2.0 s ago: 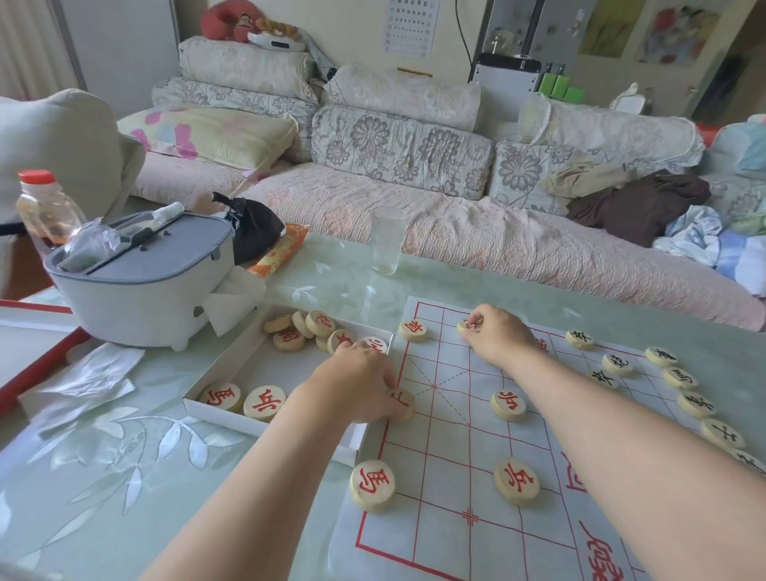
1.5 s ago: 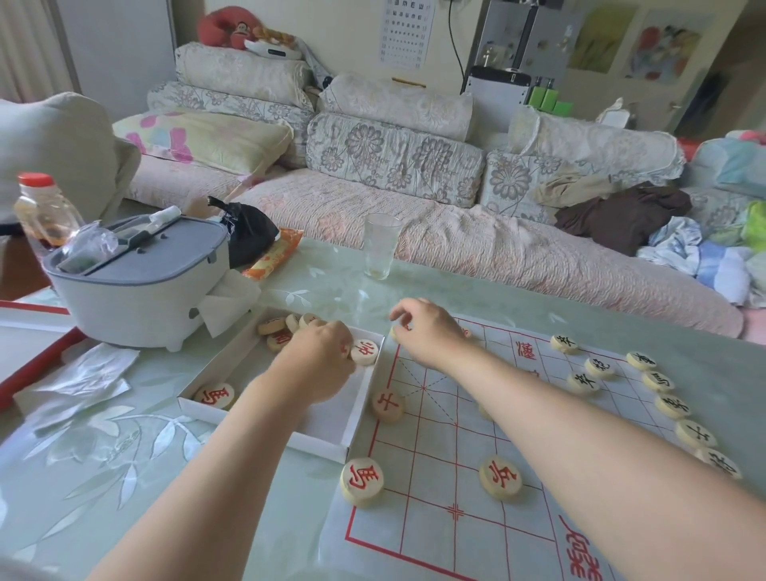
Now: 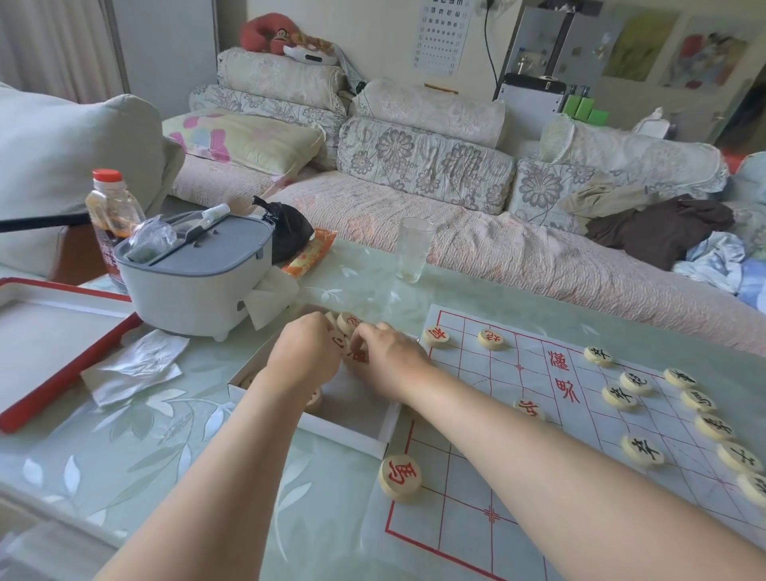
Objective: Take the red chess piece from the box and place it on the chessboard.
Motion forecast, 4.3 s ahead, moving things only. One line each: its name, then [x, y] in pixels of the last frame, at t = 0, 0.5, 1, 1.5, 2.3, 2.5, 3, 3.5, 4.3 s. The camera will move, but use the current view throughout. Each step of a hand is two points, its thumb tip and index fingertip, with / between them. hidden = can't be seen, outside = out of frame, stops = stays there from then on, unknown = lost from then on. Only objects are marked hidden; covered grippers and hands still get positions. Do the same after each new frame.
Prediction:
red general chess piece: [339, 343] [364, 336] [371, 339] [392, 335] [428, 369] [426, 374] [432, 376] stops
red chariot chess piece: [359, 355] [434, 309] [439, 309] stops
left hand: [323, 338]/[328, 332] [355, 326]/[361, 316] [361, 335]/[369, 323] [391, 330]/[383, 323] [411, 378]/[408, 364] [398, 371]/[403, 357] [278, 366]/[305, 362] [265, 349]/[290, 333] [318, 339]/[328, 343]
right hand: [351, 359]/[352, 346] [427, 304]/[437, 304] [438, 308]/[443, 306] [409, 325]/[395, 317] [419, 370]/[432, 368] [421, 358]/[428, 372] [299, 401]/[303, 370] [316, 385]/[309, 351] [353, 371]/[356, 359]

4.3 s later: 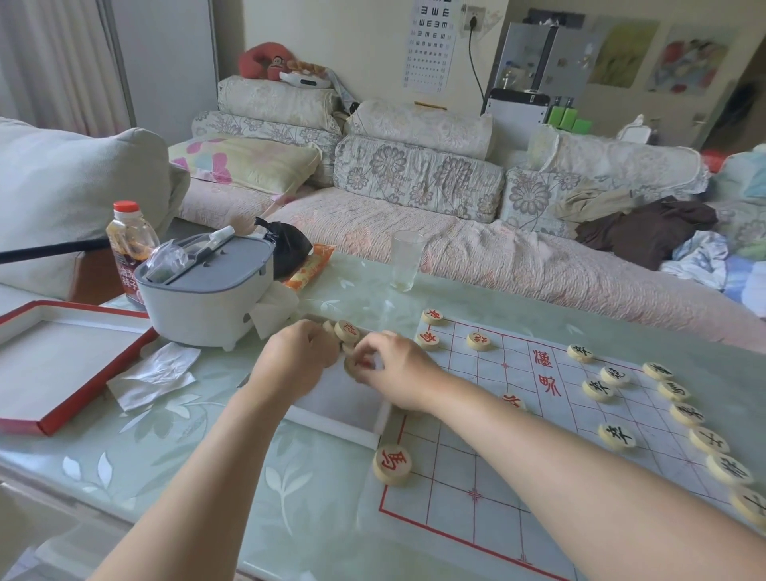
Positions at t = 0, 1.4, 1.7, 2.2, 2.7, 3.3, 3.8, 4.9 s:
red chariot chess piece: [357, 365] [380, 503] stops
red soldier chess piece: hidden [402, 400] [410, 390] [449, 384] [512, 357] [510, 361] stops
red horse chess piece: [267, 388] [267, 388] [267, 388] [267, 388] [267, 388] [267, 388] hidden [314, 396]
left hand: [317, 344]/[326, 348] [409, 384]/[403, 382] [408, 395]/[413, 374] [421, 374]/[430, 373] [421, 385]/[424, 394] [415, 360]/[422, 351] [280, 370]/[284, 361] [315, 387]/[307, 378]
right hand: [349, 371]/[351, 361] [409, 399]/[409, 380] [407, 393]/[410, 373] [438, 391]/[450, 375] [501, 355]/[511, 356] [467, 350]/[459, 345] [356, 347]/[349, 326] [340, 383]/[349, 382]

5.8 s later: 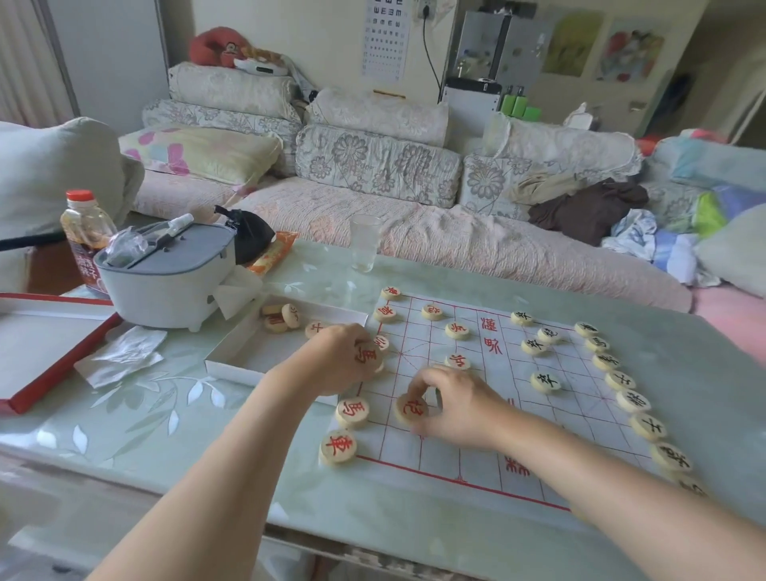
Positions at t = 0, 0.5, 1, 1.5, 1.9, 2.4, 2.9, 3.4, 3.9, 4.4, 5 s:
red cannon chess piece: [412, 409] [422, 434] stops
red horse chess piece: [364, 352] [402, 377] [430, 368] [426, 320] [399, 295] [391, 295] [389, 298] stops
red advisor chess piece: [316, 329] [316, 329] [316, 329] [316, 329] [316, 329] [316, 329] [318, 331] [320, 332] [333, 340] [333, 340] [381, 319]
red soldier chess piece: [291, 315] [291, 315] [291, 315] [291, 315] [291, 315] [291, 315] [291, 315] [293, 320] [309, 323] [304, 343] [344, 324]
left hand: [375, 366]/[370, 340] [406, 401]/[408, 364] [435, 376]/[428, 358] [385, 319]/[389, 312] [390, 322]/[390, 303] [389, 321]/[391, 308] [334, 298]/[354, 284] [275, 328]/[298, 302] [295, 310]/[304, 304] [315, 352]/[309, 330] [351, 330]/[349, 308]
right hand: [405, 421]/[410, 400] [423, 396]/[422, 388] [424, 369]/[436, 356] [418, 323]/[429, 318] [394, 297]/[403, 295] [382, 300]/[390, 299] [371, 295]/[360, 296] [312, 331]/[314, 326] [320, 338]/[327, 327] [323, 339]/[325, 319] [375, 324]/[377, 303]

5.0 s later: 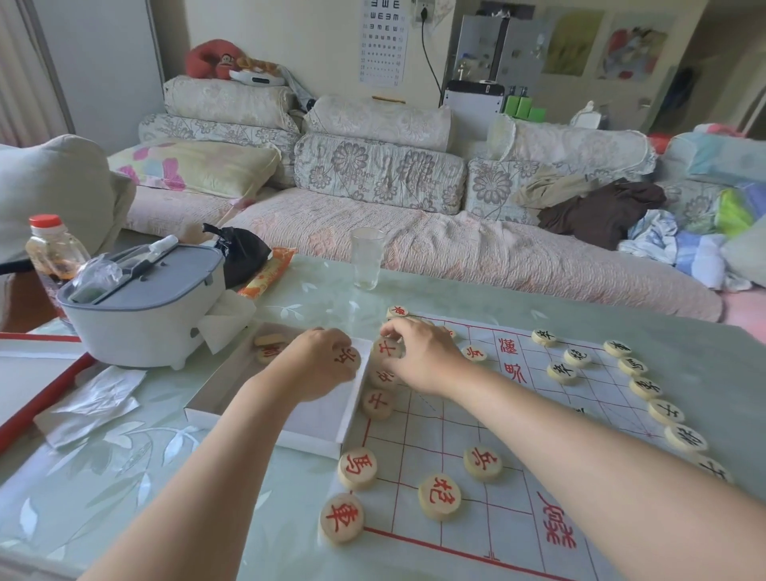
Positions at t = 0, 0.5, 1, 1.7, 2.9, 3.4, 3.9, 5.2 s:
red advisor chess piece: [388, 347] [407, 353] [386, 354] hidden hidden [391, 355] stops
red soldier chess piece: [346, 357] [370, 379] [365, 368] [428, 341] [471, 326] stops
red elephant chess piece: [272, 352] [272, 352] [272, 352] [272, 352] [272, 352] [272, 352] hidden [356, 379]
red soldier chess piece: [268, 340] [268, 340] [268, 340] [268, 340] [268, 340] [268, 340] hidden [334, 353]
left hand: [354, 366]/[350, 338] [375, 395]/[384, 368] [369, 387]/[375, 352] [423, 347]/[415, 339] [453, 344]/[453, 327] [380, 326]/[385, 312] [284, 357]/[292, 329] [332, 357]/[327, 346]
right hand: [380, 357]/[382, 331] [397, 363]/[408, 346] [383, 347]/[388, 356] [424, 352]/[428, 332] [461, 324]/[470, 323] [401, 321]/[395, 317] [278, 366]/[273, 352] [352, 391]/[353, 372]

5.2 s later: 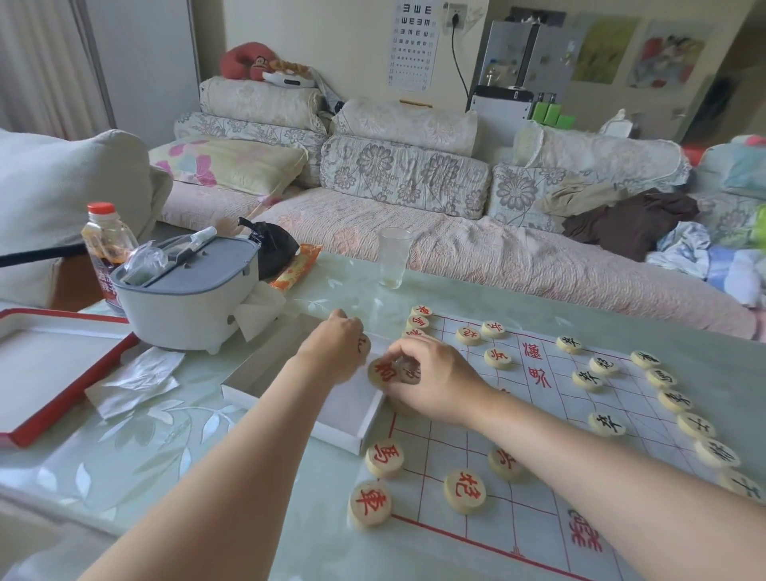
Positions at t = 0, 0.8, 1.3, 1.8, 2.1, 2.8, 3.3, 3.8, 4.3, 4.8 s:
red elephant chess piece: [385, 371] [404, 397] hidden hidden hidden [400, 428] [396, 425] stops
red soldier chess piece: [361, 346] [380, 372] [490, 413] [515, 497] [518, 541] [521, 548] stops
shallow white cardboard box: [311, 377] [311, 377] [311, 377] [311, 377] [311, 377] [311, 377] [279, 370] stops
left hand: [360, 350]/[355, 339] [388, 394]/[392, 357] [497, 415]/[495, 392] [495, 459]/[504, 449] [474, 502]/[480, 481] [352, 421]/[367, 401] [268, 403]/[282, 406] [347, 452]/[354, 442] [432, 501]/[436, 466] [475, 512]/[482, 484]
right hand: [381, 383]/[383, 365] [420, 397]/[409, 392] [507, 417]/[510, 395] [516, 510]/[516, 479] [527, 562]/[510, 519] [393, 438]/[386, 405] [332, 414]/[312, 412] [388, 416]/[373, 417] [476, 473]/[443, 452] outside/[507, 529]

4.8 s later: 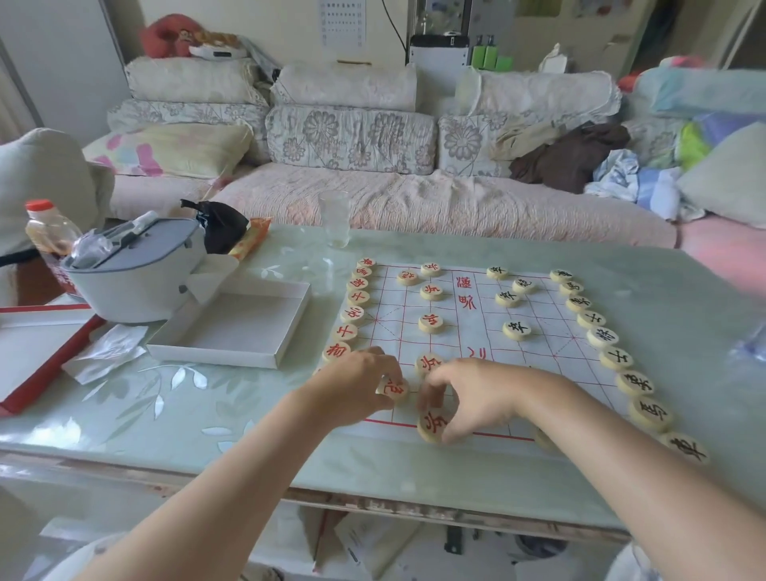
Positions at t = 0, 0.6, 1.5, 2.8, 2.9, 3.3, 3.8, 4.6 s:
left hand: [396, 401]/[402, 381] [405, 382]/[405, 348] [417, 349]/[421, 328] [418, 322]/[425, 306] [411, 319]/[418, 305] [361, 345]/[373, 339] [334, 358]/[351, 353] [297, 406]/[309, 383]
right hand: [438, 438]/[418, 407] [435, 379]/[437, 360] [447, 352]/[438, 331] [429, 326]/[430, 300] [428, 322]/[426, 297] [422, 362]/[403, 341] [425, 369]/[405, 338] [323, 384]/[324, 372]

